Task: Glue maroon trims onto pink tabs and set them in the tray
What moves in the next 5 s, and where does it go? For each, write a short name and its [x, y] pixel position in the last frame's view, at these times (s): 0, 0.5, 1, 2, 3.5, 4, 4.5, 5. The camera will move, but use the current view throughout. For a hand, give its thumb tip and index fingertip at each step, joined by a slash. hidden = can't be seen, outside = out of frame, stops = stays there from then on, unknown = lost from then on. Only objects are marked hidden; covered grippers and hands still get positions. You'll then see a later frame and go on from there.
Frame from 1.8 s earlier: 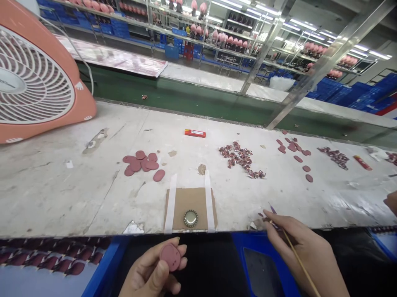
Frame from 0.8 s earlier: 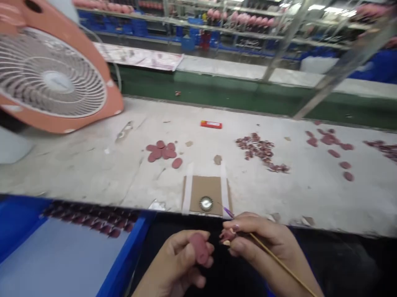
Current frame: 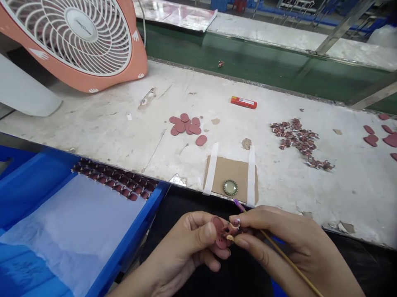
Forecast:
wooden glue applicator with purple tip: [278, 248] [281, 247] [279, 252] [264, 245] [259, 243] [257, 244] [252, 243] [252, 243]
pink oval tab: [220, 233] [220, 230] [219, 230] [216, 224] [209, 219] [208, 219] [205, 219] [203, 219]
small maroon trim piece: [231, 230] [232, 229] [229, 231] [223, 227] [216, 221] [214, 221] [210, 221] [209, 220]
left hand: [220, 222]/[224, 233] [217, 219]/[223, 236] [216, 219]/[224, 239] [214, 215]/[221, 230] [209, 210]/[214, 221] [207, 210]/[213, 222] [204, 209]/[210, 221] [202, 209]/[209, 220]
right hand: [236, 235]/[229, 232] [234, 232]/[230, 232] [234, 239]/[224, 235] [228, 236]/[216, 230] [223, 223]/[219, 230] [220, 223]/[217, 232] [217, 221]/[214, 233] [214, 220]/[209, 230]

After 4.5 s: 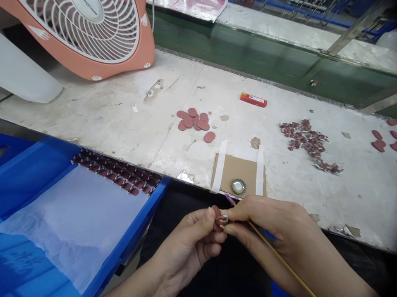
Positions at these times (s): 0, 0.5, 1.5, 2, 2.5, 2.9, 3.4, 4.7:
wooden glue applicator with purple tip: [270, 246] [269, 245] [271, 242] [256, 238] [254, 237] [249, 235] [254, 234] [245, 238]
pink oval tab: [216, 218] [215, 218] [217, 209] [214, 203] [213, 200] [211, 200] [209, 198] [215, 214]
small maroon trim piece: [223, 220] [221, 220] [211, 206] [212, 215] [214, 210] [213, 210] [210, 207] [209, 207]
left hand: [216, 208]/[221, 219] [214, 208]/[219, 218] [213, 206]/[213, 195] [219, 202]/[219, 198] [216, 209]/[214, 194] [222, 214]/[215, 196] [221, 210]/[212, 196] [196, 196]/[200, 193]
right hand: [230, 221]/[228, 233] [227, 220]/[223, 230] [231, 212]/[222, 201] [228, 212]/[219, 201] [226, 212]/[219, 202] [224, 210]/[216, 201] [221, 207]/[212, 197] [213, 221]/[210, 209]

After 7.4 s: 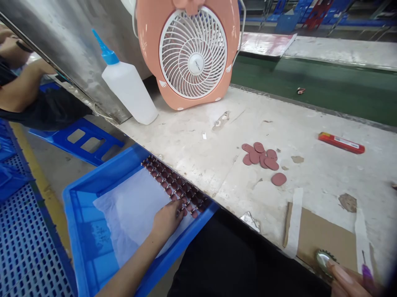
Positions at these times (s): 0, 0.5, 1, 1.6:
pink oval tab: [279, 179] [279, 179] [271, 244] hidden
left hand: [185, 210]/[183, 206] [255, 205]/[274, 193] [265, 243]/[281, 241] outside

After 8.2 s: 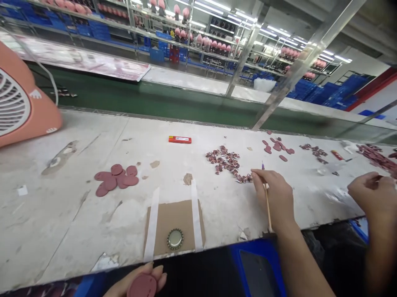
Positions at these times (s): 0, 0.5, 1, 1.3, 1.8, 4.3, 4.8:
wooden glue applicator with purple tip: [267, 202] [282, 242] [268, 280] outside outside hidden hidden
small maroon trim piece: [249, 177] [255, 209] [241, 278] outside outside hidden hidden
right hand: [251, 176]/[251, 174] [252, 218]/[253, 206] [243, 283]/[240, 271] outside outside unknown

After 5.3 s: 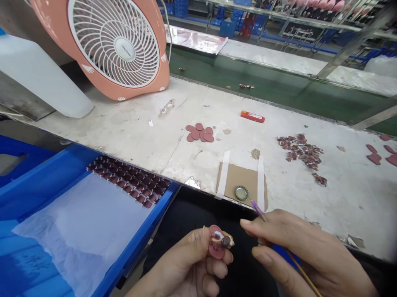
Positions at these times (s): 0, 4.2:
wooden glue applicator with purple tip: [288, 252] [296, 219]
left hand: [210, 227]/[222, 241] [226, 213]/[221, 204]
right hand: [255, 247]/[245, 229] [270, 205]/[261, 188]

